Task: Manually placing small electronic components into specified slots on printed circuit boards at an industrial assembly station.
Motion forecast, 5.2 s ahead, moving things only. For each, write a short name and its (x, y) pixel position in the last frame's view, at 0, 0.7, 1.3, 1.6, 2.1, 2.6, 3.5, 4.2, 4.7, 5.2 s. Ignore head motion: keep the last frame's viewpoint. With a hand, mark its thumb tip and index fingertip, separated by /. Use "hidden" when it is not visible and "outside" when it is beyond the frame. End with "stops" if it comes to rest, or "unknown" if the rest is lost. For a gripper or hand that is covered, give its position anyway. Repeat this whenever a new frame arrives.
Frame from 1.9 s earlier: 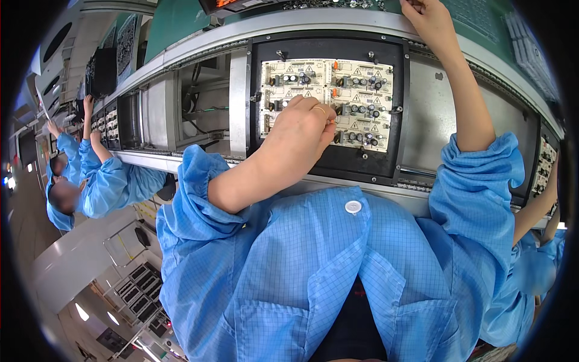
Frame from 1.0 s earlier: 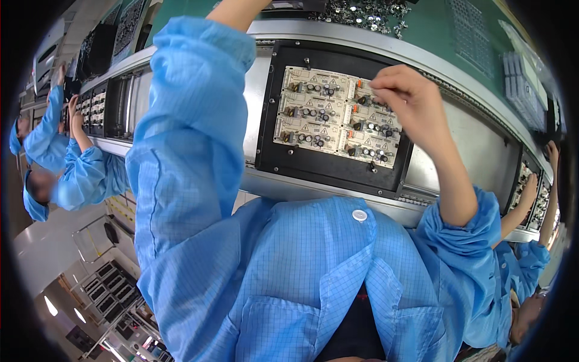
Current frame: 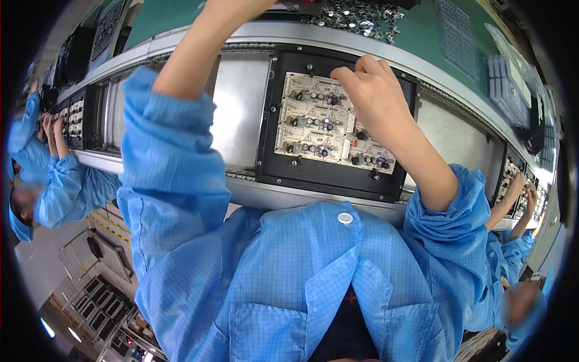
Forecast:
small black and silver component: hidden (389, 33) (411, 55) (366, 109) (344, 110) hidden hidden hidden hidden hidden
small black and silver component: hidden hidden hidden hidden hidden hidden (418, 63) (341, 133) (345, 136) hidden
left hand: outside (293, 81)/(292, 78) (295, 83)/(292, 79) outside outside (277, 13)/(273, 9) (291, 111)/(289, 106) outside outside (248, 4)/outside
right hand: (352, 87)/(340, 74) (395, 38)/(393, 28) (415, 60)/(410, 51) (381, 113)/(374, 99) (355, 117)/(348, 103) (389, 45)/(388, 32) (421, 70)/(416, 59) (352, 144)/(343, 128) (357, 145)/(348, 129) (407, 123)/(414, 102)

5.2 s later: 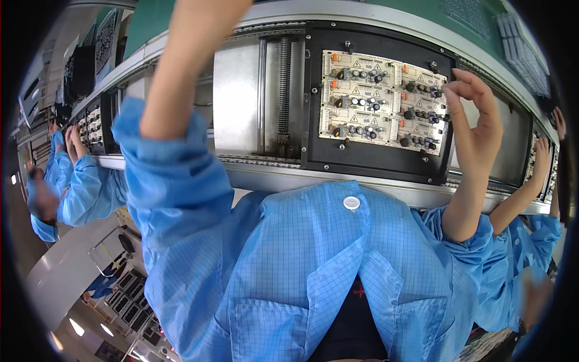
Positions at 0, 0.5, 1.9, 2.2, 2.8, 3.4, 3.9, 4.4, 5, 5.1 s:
black carrier tray with circuit boards: (388, 100) (388, 100) (388, 100) (392, 96) (486, 109) (533, 158) stops
black carrier tray with circuit boards: (94, 126) (94, 126) (94, 126) (94, 126) (94, 126) (94, 126) (141, 116) (185, 109) (351, 104) (364, 106)
small orange component: hidden (322, 110) (340, 109) hidden hidden hidden hidden hidden hidden hidden
left hand: outside (318, 121)/(317, 113) (283, 113)/(302, 100) (286, 284)/(298, 281) (260, 130)/(256, 113) (141, 130)/(133, 140) (177, 134)/(166, 137) (228, 136)/(222, 137) (388, 159)/(385, 137) (400, 166)/(400, 140)
right hand: (442, 96)/(447, 73) (441, 100)/(445, 81) (311, 174)/(304, 165) (322, 151)/(328, 145) (447, 111)/(453, 117) (461, 74)/(460, 72) (451, 26)/(438, 10) (434, 6)/(434, 0) stops

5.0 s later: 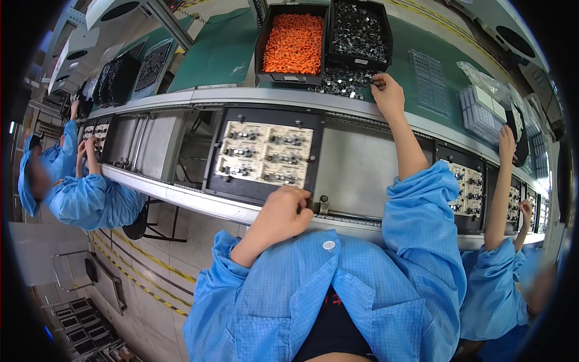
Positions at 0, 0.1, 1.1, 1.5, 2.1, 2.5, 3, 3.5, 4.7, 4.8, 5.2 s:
black carrier tray with circuit boards: (264, 155) (271, 156) (291, 160) stops
small orange component: hidden hidden hidden hidden hidden hidden (259, 139) (299, 133) stops
small black and silver component: (374, 81) (375, 81) (380, 138) (370, 142) (359, 143) (340, 139) hidden hidden hidden hidden hidden
small black and silver component: hidden hidden hidden hidden hidden hidden hidden (372, 88) (339, 144) (338, 149) (337, 154)
left hand: (303, 208)/(305, 192) (313, 213)/(317, 194) (302, 40)/(300, 39) (293, 29)/(298, 30) (263, 59)/(276, 54) (235, 123)/(249, 115) (254, 142)/(256, 131) (296, 136)/(294, 132) (276, 43)/(270, 41) (277, 42)/(272, 42) (274, 38)/(272, 40)
right hand: (374, 87)/(375, 78) (375, 87)/(376, 77) (383, 142)/(380, 137) (371, 145)/(367, 142) (366, 146)/(358, 139) (345, 141)/(341, 125) (351, 131)/(347, 119) (375, 89)/(373, 82) (348, 147)/(342, 137) (346, 156)/(340, 144) (345, 160)/(339, 146)

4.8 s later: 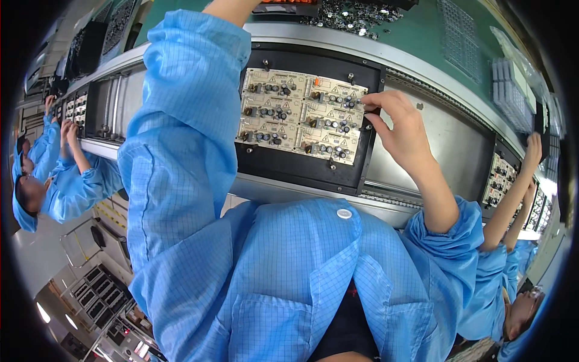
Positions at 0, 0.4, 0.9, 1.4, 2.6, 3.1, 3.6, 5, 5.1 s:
small black and silver component: hidden hidden hidden (384, 28) (428, 99) (412, 109) (361, 137) hidden hidden
left hand: outside outside outside outside (307, 110)/(306, 106) (299, 30)/(291, 26) outside (306, 136)/(307, 127) (306, 137)/(308, 128)
right hand: (373, 115)/(367, 100) (371, 120)/(366, 103) (374, 99)/(369, 83) (392, 36)/(388, 26) (437, 102)/(421, 85) (419, 108)/(411, 97) (368, 148)/(364, 132) (376, 22)/(374, 16) (377, 22)/(376, 16)

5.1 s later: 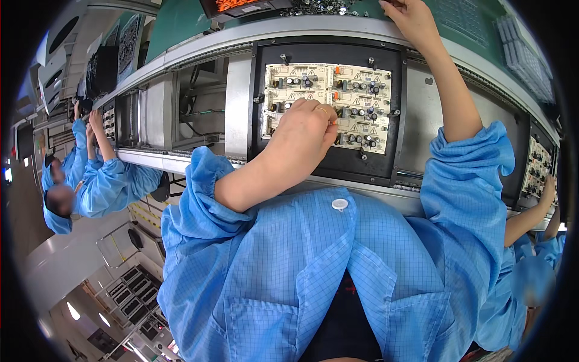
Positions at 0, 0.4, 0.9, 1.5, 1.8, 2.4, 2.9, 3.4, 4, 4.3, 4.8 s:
small black and silver component: (382, 4) (384, 5) (343, 68) (325, 61) hidden hidden hidden hidden hidden hidden hidden
small black and silver component: hidden hidden hidden hidden hidden (382, 19) (418, 65) (412, 70) (323, 87) (321, 88) hidden
left hand: (331, 126)/(332, 117) (334, 128)/(332, 120) outside outside outside (245, 5)/(242, 0) (276, 76)/(273, 73) (279, 70)/(274, 62) outside outside (263, 74)/(264, 67)
right hand: (385, 4)/outside (382, 3)/outside (359, 71)/(349, 62) (336, 67)/(315, 53) (350, 34)/(336, 21) (386, 24)/(381, 15) (425, 72)/(419, 60) (418, 72)/(412, 62) (339, 98)/(320, 81) (336, 96)/(318, 80) (331, 9)/(326, 0)

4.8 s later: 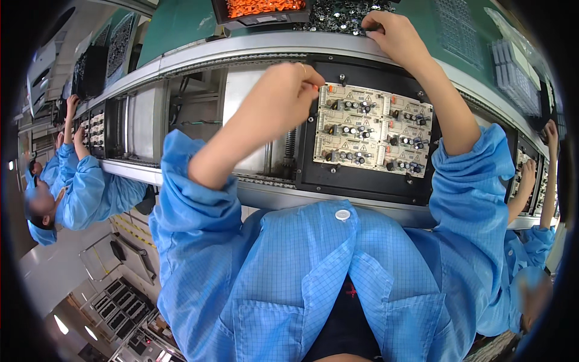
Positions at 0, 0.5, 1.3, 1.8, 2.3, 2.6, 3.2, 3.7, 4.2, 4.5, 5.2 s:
black carrier tray with circuit boards: (375, 129) (375, 129) (375, 129) (375, 129) (375, 129) (375, 129) (375, 129) (390, 130) (448, 103) hidden hidden
small orange component: (329, 89) (329, 89) (329, 89) (329, 89) (329, 89) (329, 89) (329, 89) (347, 88) hidden hidden hidden
small orange component: (315, 88) (327, 112) (330, 114) (330, 114) (330, 114) (330, 114) (330, 114) (344, 113) hidden hidden hidden
small orange component: hidden hidden hidden hidden hidden (319, 108) (327, 141) (342, 138) hidden hidden hidden
small black and silver component: (365, 29) (392, 42) (414, 134) (386, 147) (376, 136) (372, 137) hidden hidden hidden hidden hidden
left hand: (314, 90)/(313, 83) (322, 119)/(323, 111) outside outside (284, 9)/(279, 9) (314, 108)/(315, 101) (326, 146)/(325, 138) (300, 130)/(313, 124) (377, 113)/(390, 105) (349, 66)/(350, 61) (131, 122)/(117, 133)
right hand: (371, 31)/(367, 21) (399, 47)/(394, 39) (420, 141)/(414, 131) (397, 155)/(391, 143) (385, 146)/(379, 131) (387, 144)/(381, 130) (419, 136)/(425, 115) (407, 161)/(406, 144) (392, 143)/(395, 137) (404, 97)/(407, 97) (403, 29)/(389, 17)

